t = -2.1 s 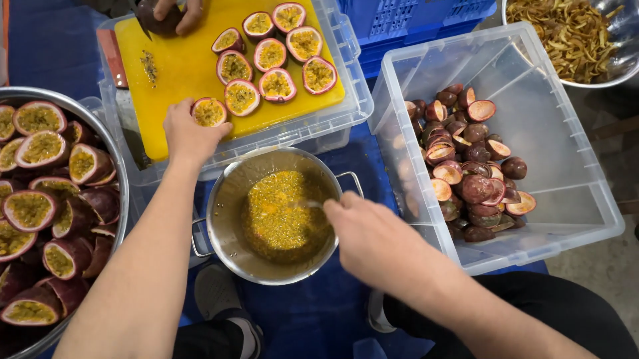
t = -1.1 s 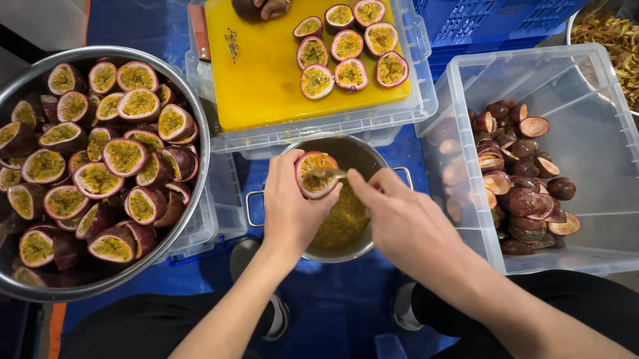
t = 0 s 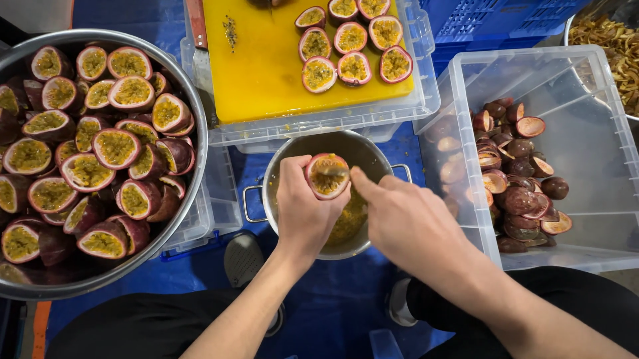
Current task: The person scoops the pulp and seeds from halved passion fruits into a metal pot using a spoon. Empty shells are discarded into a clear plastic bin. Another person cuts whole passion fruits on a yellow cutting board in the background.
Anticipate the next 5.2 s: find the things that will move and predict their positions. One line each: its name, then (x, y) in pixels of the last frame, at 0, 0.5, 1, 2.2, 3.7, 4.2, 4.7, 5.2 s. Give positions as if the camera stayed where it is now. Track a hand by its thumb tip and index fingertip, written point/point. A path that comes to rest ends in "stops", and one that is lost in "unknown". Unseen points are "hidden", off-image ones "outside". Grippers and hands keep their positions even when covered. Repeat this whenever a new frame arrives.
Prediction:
metal spoon: (335, 172) (339, 169) (338, 159) (349, 185) (359, 192) (352, 207) (348, 188) (351, 184)
passion fruit half: (327, 176) (326, 173) (327, 172) (338, 185) (335, 195) (343, 205) (333, 188) (324, 184)
left hand: (346, 185)/(313, 159) (345, 182)/(308, 156) (348, 181)/(311, 155) (347, 215)/(342, 167) (340, 230)/(351, 173) (342, 241)/(359, 182) (340, 214)/(340, 167) (327, 212)/(329, 164)
right hand: (377, 206)/(359, 177) (379, 196)/(362, 173) (383, 190)/(359, 161) (395, 204)/(365, 175) (383, 186)/(376, 186) (369, 200)/(370, 201) (363, 190)/(369, 204) (369, 186)/(375, 198)

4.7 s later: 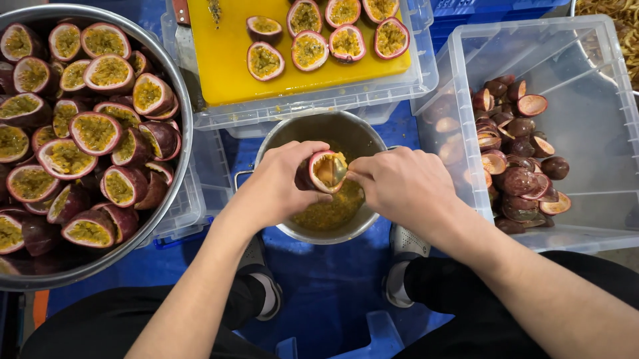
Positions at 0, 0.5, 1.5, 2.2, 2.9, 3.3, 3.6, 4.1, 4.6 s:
metal spoon: (338, 171) (342, 166) (343, 150) (353, 159) (359, 202) (362, 227) (368, 196) (379, 127) (332, 144)
passion fruit half: (324, 172) (315, 167) (318, 159) (306, 146) (503, 148) (509, 163) hidden hidden hidden
passion fruit half: (391, 39) (391, 39) (391, 39) (391, 39) (391, 39) (391, 39) (390, 41) (325, 136) (316, 160)
left hand: (330, 198)/(330, 149) (318, 196)/(319, 146) (324, 183)/(320, 136) (324, 168)/(301, 122) (517, 166)/(478, 109) (385, 75)/(389, 1) (382, 62)/(393, 10) (341, 161)/(315, 109) (334, 182)/(299, 137)
right hand: (354, 173)/(361, 186) (360, 168)/(367, 181) (362, 157)/(361, 162) (376, 170)/(376, 174) (366, 250)/(363, 250) (383, 238)/(382, 242) (410, 218)/(395, 209) (407, 144)/(415, 151) (376, 168)/(363, 160)

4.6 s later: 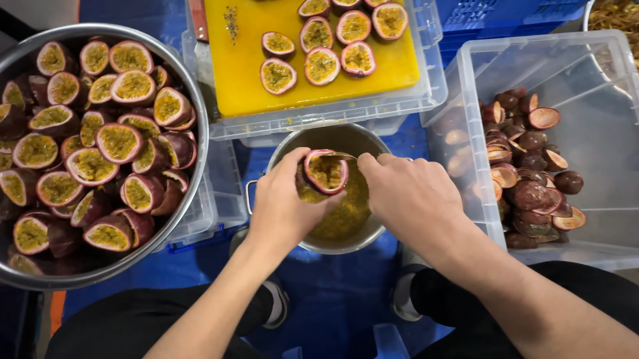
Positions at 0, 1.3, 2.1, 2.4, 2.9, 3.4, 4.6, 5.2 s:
metal spoon: (341, 157) (346, 167) (350, 182) (350, 186) stops
passion fruit half: (326, 172) (335, 174) (345, 185) (345, 188) (345, 189) (345, 189) (333, 189) (333, 185)
left hand: (343, 194)/(309, 149) (347, 203)/(326, 154) (346, 220)/(345, 158) (346, 219)/(347, 162) (349, 222)/(348, 164) (349, 223)/(347, 167) (334, 213)/(339, 165) (336, 208)/(344, 158)
right hand: (384, 181)/(371, 172) (369, 180)/(369, 168) (370, 178)/(367, 179) (368, 180)/(374, 189) (366, 182)/(382, 194) (366, 179)/(382, 195) (374, 190)/(365, 195) (373, 189)/(365, 193)

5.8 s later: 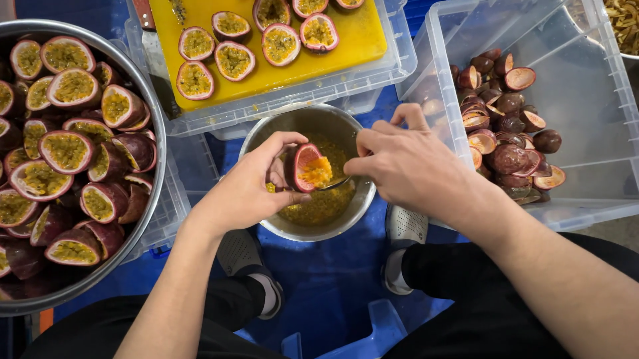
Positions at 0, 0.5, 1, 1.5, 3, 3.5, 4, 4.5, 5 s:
metal spoon: (334, 183) (331, 181) (325, 175) (330, 166) (344, 221) (377, 117) (314, 128) (297, 151) (305, 154)
passion fruit half: (318, 33) (318, 33) (318, 33) (318, 33) (322, 35) (322, 84) (288, 152) (291, 159) (300, 164)
left hand: (311, 199)/(309, 146) (313, 203)/(316, 147) (316, 201)/(315, 156) (319, 192)/(299, 149) (339, 56)/(299, 30) (344, 109)/(306, 72) (323, 179)/(280, 127) (314, 184)/(276, 133) (321, 191)/(287, 138)
right hand: (381, 165)/(352, 174) (373, 162)/(347, 174) (367, 175)/(349, 177) (350, 174)/(349, 187) (371, 226)/(370, 233) (415, 130)/(406, 133) (363, 150)/(343, 138) (348, 168)/(324, 153) (358, 171)/(330, 156)

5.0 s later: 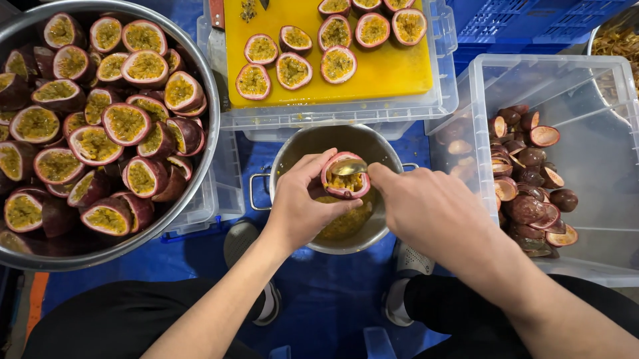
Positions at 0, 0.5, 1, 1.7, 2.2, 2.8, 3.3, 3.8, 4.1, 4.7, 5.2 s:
metal spoon: (349, 168) (353, 168) (367, 167) (371, 164) (355, 177) (357, 184) (363, 176) (364, 181) (353, 184) (362, 163) (344, 178)
passion fruit half: (345, 176) (349, 178) (345, 181) (352, 179) (350, 176) (355, 179) (357, 176) (361, 184) (354, 183) (345, 174) (348, 174)
left hand: (362, 204)/(335, 150) (364, 209)/(349, 157) (368, 209)/(337, 164) (371, 200)/(339, 159) (367, 193)/(334, 169) (372, 194)/(341, 174) (371, 198)/(339, 168) (370, 214)/(360, 165) (378, 209)/(356, 159) (369, 192)/(341, 146) (369, 188)/(340, 153)
right hand: (400, 192)/(371, 174) (402, 195)/(389, 186) (410, 189)/(406, 190) (405, 182)/(411, 206) (396, 206)/(390, 211) (397, 217)/(385, 202) (406, 205)/(393, 201) (403, 203)/(393, 199) (397, 207)/(364, 173) (406, 190)/(379, 161) (384, 219)/(361, 178)

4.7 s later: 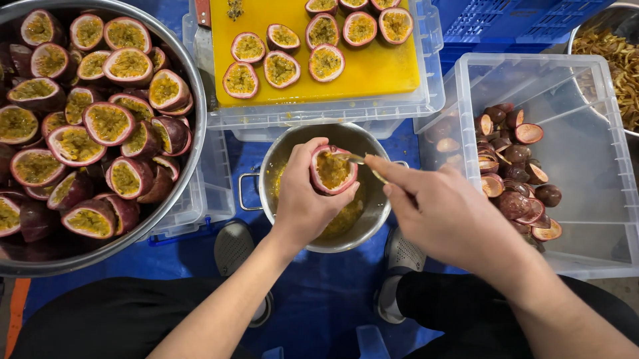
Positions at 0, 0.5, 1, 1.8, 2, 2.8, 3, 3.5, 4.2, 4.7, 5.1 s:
metal spoon: (350, 159) (333, 174) (333, 173) (346, 167) (339, 169) (349, 184) (350, 177) (350, 165) (358, 172) (351, 163) (357, 177)
passion fruit half: (332, 170) (336, 169) (336, 169) (343, 175) (337, 173) (338, 180) (326, 165) (338, 164) (331, 153) (341, 163) (331, 150)
left hand: (357, 188)/(329, 142) (357, 184)/(328, 149) (360, 183)/(327, 152) (357, 199)/(342, 149) (349, 202)/(336, 146) (324, 190)/(337, 167) (321, 185)/(329, 153) (340, 180)/(339, 148) (324, 170)/(332, 139) (332, 175)/(340, 153) (322, 169)/(330, 146)
right hand: (393, 184)/(367, 156) (373, 214)/(350, 174) (373, 212)/(350, 174) (390, 189)/(355, 164) (374, 185)/(349, 168) (383, 198)/(360, 193) (381, 190)/(359, 179) (370, 184)/(354, 164) (390, 188)/(367, 172) (382, 188)/(358, 172) (382, 198)/(367, 174)

